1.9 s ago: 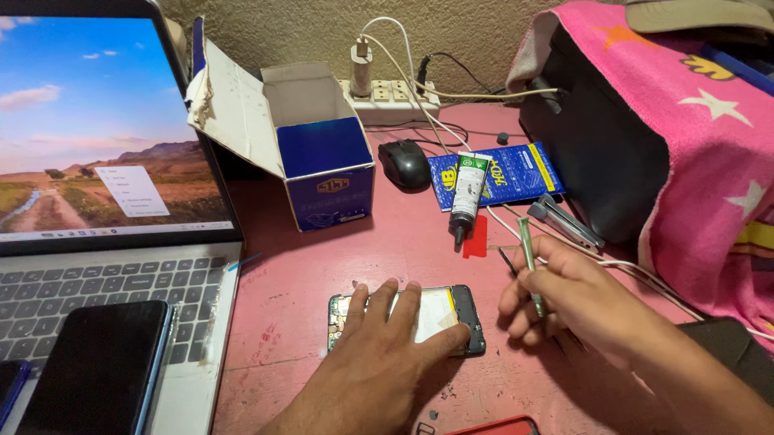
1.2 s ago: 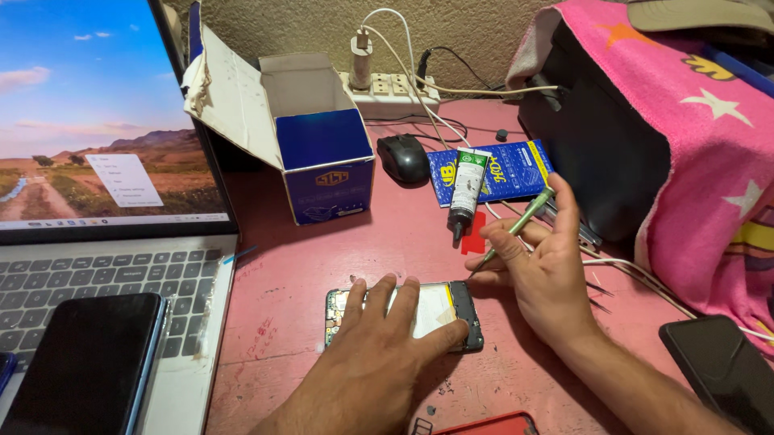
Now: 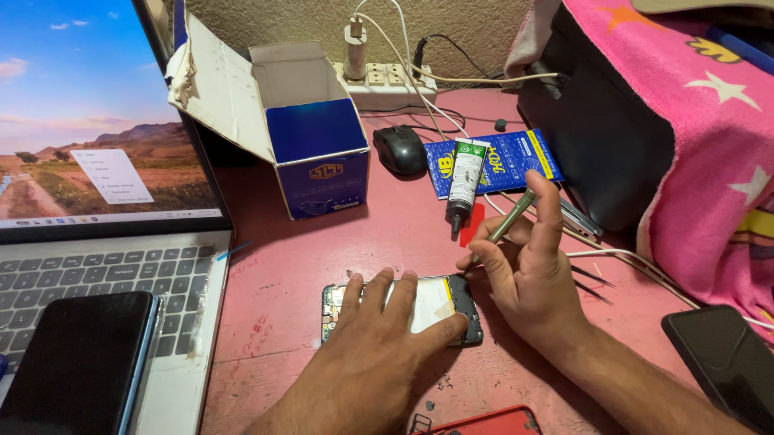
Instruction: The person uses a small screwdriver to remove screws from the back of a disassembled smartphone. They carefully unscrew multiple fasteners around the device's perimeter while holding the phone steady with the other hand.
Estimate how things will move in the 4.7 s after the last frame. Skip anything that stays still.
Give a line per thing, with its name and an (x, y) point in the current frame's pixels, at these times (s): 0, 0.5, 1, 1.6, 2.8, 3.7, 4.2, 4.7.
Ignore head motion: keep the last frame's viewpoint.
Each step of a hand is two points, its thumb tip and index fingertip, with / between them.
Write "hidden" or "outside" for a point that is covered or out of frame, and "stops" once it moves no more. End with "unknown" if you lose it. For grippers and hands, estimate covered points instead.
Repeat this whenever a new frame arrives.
green precision screwdriver: (502, 230) (504, 236) (500, 234) (499, 230) (529, 219) (504, 278) (489, 277) (490, 278)
left hand: (441, 368)/(462, 320) (448, 361)/(461, 321) (448, 360)/(457, 322) (438, 367)/(457, 320) (400, 380)/(445, 333) (413, 396)/(462, 336) stops
right hand: (475, 248)/(528, 179) (480, 249)/(491, 195) (476, 248)/(486, 186) (469, 249)/(479, 188) (507, 240)/(510, 174) (478, 296)/(476, 289) (462, 299)/(457, 292) (465, 300)/(458, 293)

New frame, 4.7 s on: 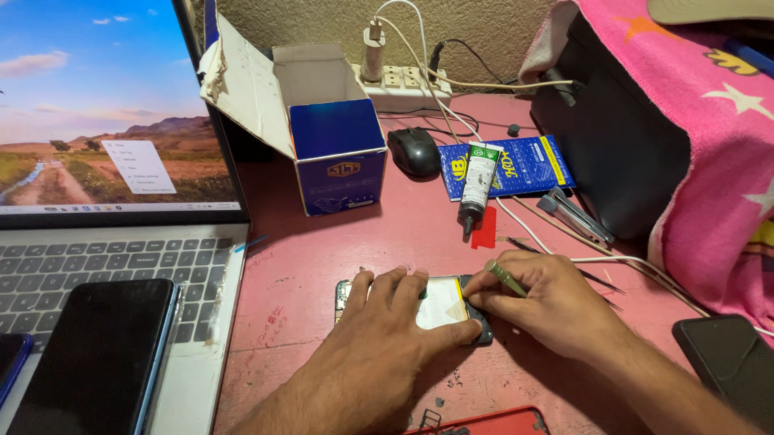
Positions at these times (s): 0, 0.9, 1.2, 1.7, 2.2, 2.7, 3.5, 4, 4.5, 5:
green precision screwdriver: (504, 279) (526, 242) (520, 242) (514, 243) (513, 257) (515, 269) (513, 269) (510, 260) (512, 261) (515, 264)
left hand: (426, 386)/(476, 334) (430, 387)/(477, 329) (430, 384)/(474, 334) (438, 366)/(476, 332) (448, 365)/(478, 329) (455, 362)/(477, 329) (456, 365)/(475, 333) (443, 381)/(484, 323) (446, 378)/(485, 327) (438, 384)/(483, 325)
right hand: (479, 300)/(472, 292) (524, 253)/(538, 188) (508, 248)/(552, 188) (502, 245)/(540, 192) (497, 270)/(508, 219) (494, 288)/(494, 212) (503, 288)/(499, 220) (488, 283)/(489, 190) (496, 283)/(488, 204) (498, 289)/(510, 208)

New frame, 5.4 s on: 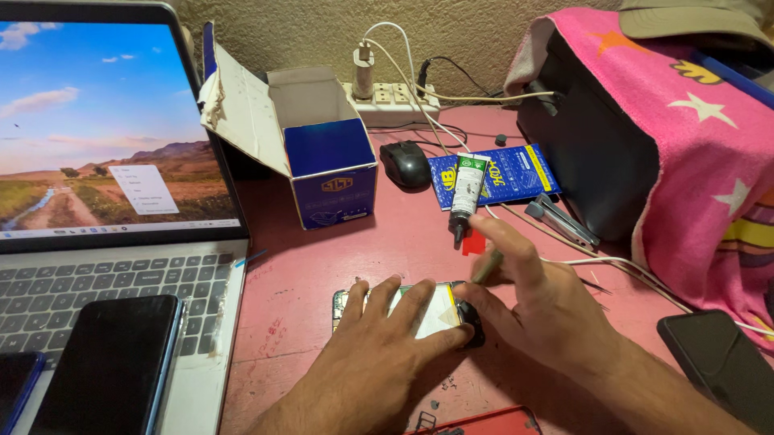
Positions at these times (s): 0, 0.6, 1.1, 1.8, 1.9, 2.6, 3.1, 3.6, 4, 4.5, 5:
green precision screwdriver: (486, 269) (493, 263) (503, 259) (500, 262) (496, 263) (496, 268) (497, 272) (523, 259) (517, 270) (510, 270) (507, 264)
left hand: (431, 396)/(470, 336) (428, 395)/(467, 333) (438, 383)/(469, 324) (433, 387)/(463, 324) (433, 384)/(461, 326) (448, 377)/(470, 329) (443, 390)/(471, 328) (451, 372)/(468, 333) (463, 364)/(466, 335) (462, 360)/(469, 328) (457, 342)/(465, 318)
right hand: (470, 293)/(482, 217) (480, 291)/(484, 214) (483, 275)/(526, 209) (477, 279)/(513, 216) (471, 281)/(502, 221) (477, 280)/(478, 225) (470, 285)/(477, 220) (515, 256)/(542, 202) (515, 259)/(537, 216) (508, 262)/(528, 220) (507, 254)/(532, 213)

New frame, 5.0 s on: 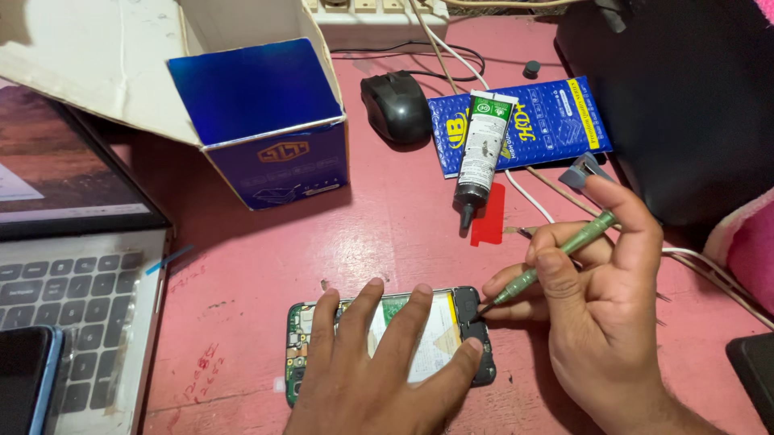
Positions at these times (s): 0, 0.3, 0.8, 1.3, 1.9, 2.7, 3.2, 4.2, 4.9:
green precision screwdriver: (543, 265) (552, 270) (547, 280) (541, 266) (538, 263) (525, 270) (539, 269) (500, 303) (520, 295)
left hand: (463, 378)/(476, 343) (461, 373)/(469, 347) (466, 371)/(470, 347) (456, 397)/(473, 354) (451, 359)/(467, 311) (464, 354)/(452, 311) (463, 348)/(455, 333) (431, 341)/(461, 306) (468, 376)/(436, 307)
right hand: (546, 252)/(588, 185) (547, 267)/(602, 197) (543, 276)/(599, 210) (540, 248)/(569, 185) (537, 245)/(561, 189) (526, 275)/(556, 202) (520, 304)/(611, 204) (486, 319)/(537, 268) (496, 309)/(532, 238)

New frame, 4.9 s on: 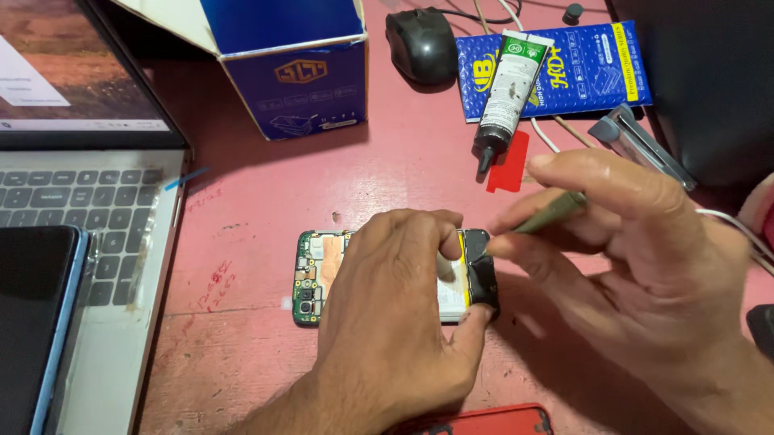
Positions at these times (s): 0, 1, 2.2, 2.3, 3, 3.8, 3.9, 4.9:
green precision screwdriver: (537, 221) (597, 210) (565, 238) (550, 244) (538, 241) (528, 247) (537, 250) hidden
left hand: (473, 311)/(448, 239) (485, 313)/(445, 220) (487, 296)/(460, 211) (485, 296)/(458, 212) (481, 294)/(449, 214) (482, 294)/(456, 217) (480, 292)/(457, 216) (486, 298)/(449, 227)
right hand: (510, 240)/(558, 157) (577, 199)/(666, 107) (545, 245)/(604, 173) (545, 252)/(579, 194) (525, 266)/(533, 156) (525, 270)/(535, 176) (517, 275)/(523, 184) (543, 294)/(514, 252)

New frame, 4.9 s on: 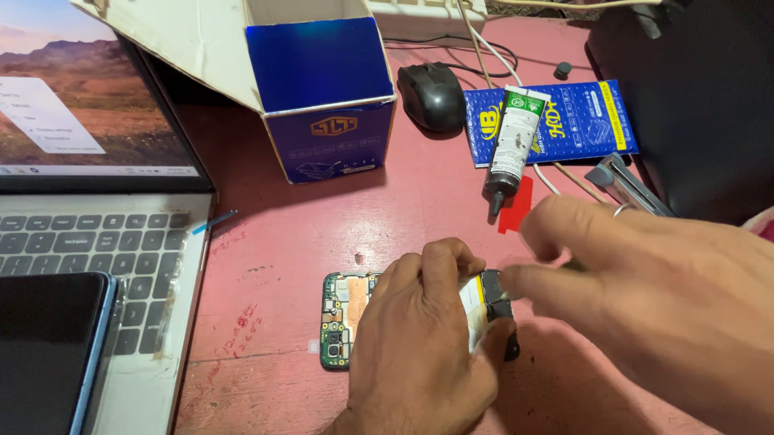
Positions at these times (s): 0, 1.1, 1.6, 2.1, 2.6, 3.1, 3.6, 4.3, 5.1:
green precision screwdriver: hidden (523, 310) (518, 343) (514, 374) (611, 374) (527, 403) (482, 410) (550, 293) (532, 309)
left hand: (497, 332)/(460, 265) (494, 333)/(455, 246) (428, 310)/(430, 224) (427, 315)/(421, 213) (426, 303)/(424, 219) (427, 315)/(432, 221) (432, 320)/(431, 227) (506, 337)/(464, 231) (503, 336)/(464, 231)
right hand: (551, 328)/(522, 289) (521, 323)/(491, 301) (524, 327)/(501, 296) (512, 399)/(514, 367) (569, 385)/(553, 369) (494, 413)/(485, 393) (494, 422)/(487, 382) (519, 311)/(524, 310) (511, 323)/(500, 289)

